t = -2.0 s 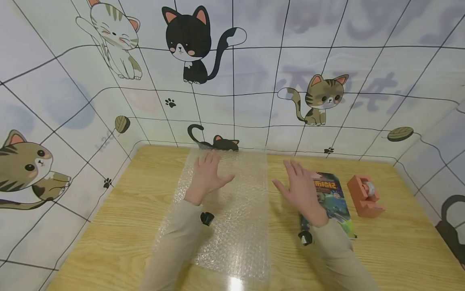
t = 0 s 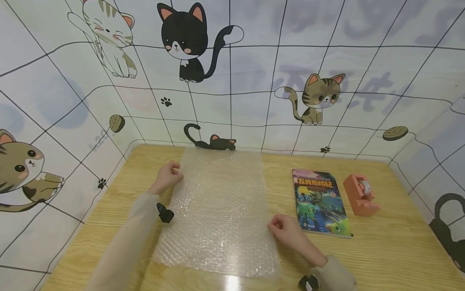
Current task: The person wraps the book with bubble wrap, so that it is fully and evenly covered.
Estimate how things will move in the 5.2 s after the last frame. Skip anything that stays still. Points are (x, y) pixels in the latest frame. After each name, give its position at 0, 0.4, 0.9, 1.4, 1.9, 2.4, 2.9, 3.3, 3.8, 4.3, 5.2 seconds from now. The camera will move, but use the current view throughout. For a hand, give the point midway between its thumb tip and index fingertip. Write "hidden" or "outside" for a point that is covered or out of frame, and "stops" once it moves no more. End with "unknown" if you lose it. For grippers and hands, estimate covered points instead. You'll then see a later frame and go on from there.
clear bubble wrap sheet: (220, 209) (223, 210) (228, 210) (229, 211) stops
left hand: (183, 172) (179, 182) (178, 198) (179, 210) (182, 218) (176, 214) (189, 192) (216, 182) (259, 179) (286, 180) (306, 184)
right hand: (273, 227) (279, 221) (284, 207) (284, 198) (286, 192) (293, 190) (310, 194) (327, 200) (339, 208) (346, 212) (344, 215)

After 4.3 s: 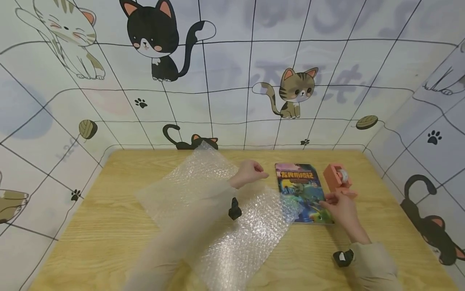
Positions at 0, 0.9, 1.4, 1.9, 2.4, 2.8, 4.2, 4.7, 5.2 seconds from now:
colorful illustrated book: (302, 192) (302, 192) (303, 192) (305, 191) (308, 190) (311, 189) (302, 173) (272, 171) (244, 178)
left hand: (269, 175) (288, 177) (292, 176) (289, 178) (290, 173) (296, 169) (279, 151) (249, 150) (221, 161)

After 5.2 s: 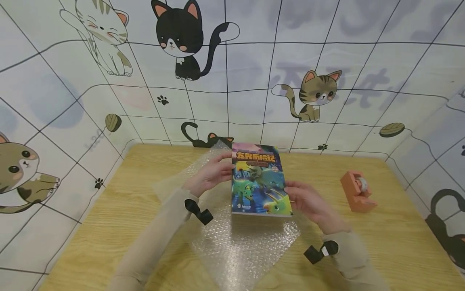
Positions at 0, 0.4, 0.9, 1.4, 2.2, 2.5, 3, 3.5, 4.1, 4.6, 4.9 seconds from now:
clear bubble wrap sheet: (232, 210) (232, 210) (232, 210) (232, 210) (232, 210) (232, 209) (241, 208) stops
colorful illustrated book: (259, 179) (240, 190) (229, 201) (228, 205) (230, 208) (231, 206) (240, 204) stops
left hand: (237, 161) (220, 173) (210, 185) (209, 192) (211, 196) (213, 194) (223, 191) (226, 192) (229, 195) (232, 201) (233, 203)
right hand: (284, 187) (267, 198) (256, 208) (254, 213) (254, 214) (256, 214) (264, 213) (267, 214) (268, 213) (261, 227) (252, 250)

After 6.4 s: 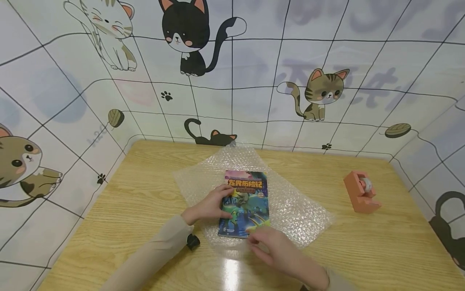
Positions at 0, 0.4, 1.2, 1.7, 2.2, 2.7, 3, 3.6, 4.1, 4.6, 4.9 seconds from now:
right hand: (252, 247) (251, 223) (249, 205) (247, 207) (249, 201) (259, 167) (261, 157) (257, 155) (256, 166) (257, 181) (257, 185)

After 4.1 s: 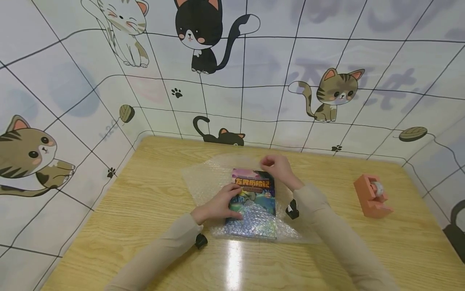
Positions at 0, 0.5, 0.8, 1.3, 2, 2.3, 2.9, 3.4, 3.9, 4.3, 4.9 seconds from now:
clear bubble wrap sheet: (252, 201) (252, 204) (252, 204) (253, 204) (254, 204) (254, 205) (254, 205) (254, 205) (247, 204) (241, 203) (240, 202)
right hand: (264, 166) (264, 181) (264, 185) (264, 187) (280, 187) (305, 195) (327, 214) (324, 207) (294, 192) (263, 190) (246, 196)

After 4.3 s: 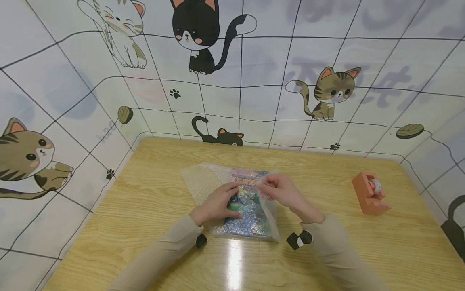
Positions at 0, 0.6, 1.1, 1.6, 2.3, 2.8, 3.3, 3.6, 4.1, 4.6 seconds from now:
clear bubble wrap sheet: (240, 202) (239, 202) (239, 201) (240, 202) (240, 201) (241, 201) (241, 201) (241, 201) (248, 201) (251, 202)
left hand: (243, 202) (244, 201) (245, 203) (245, 205) (241, 204) (208, 183) (189, 186) (194, 183) (219, 173) (252, 182)
right hand: (262, 189) (245, 196) (241, 202) (250, 206) (258, 208) unknown

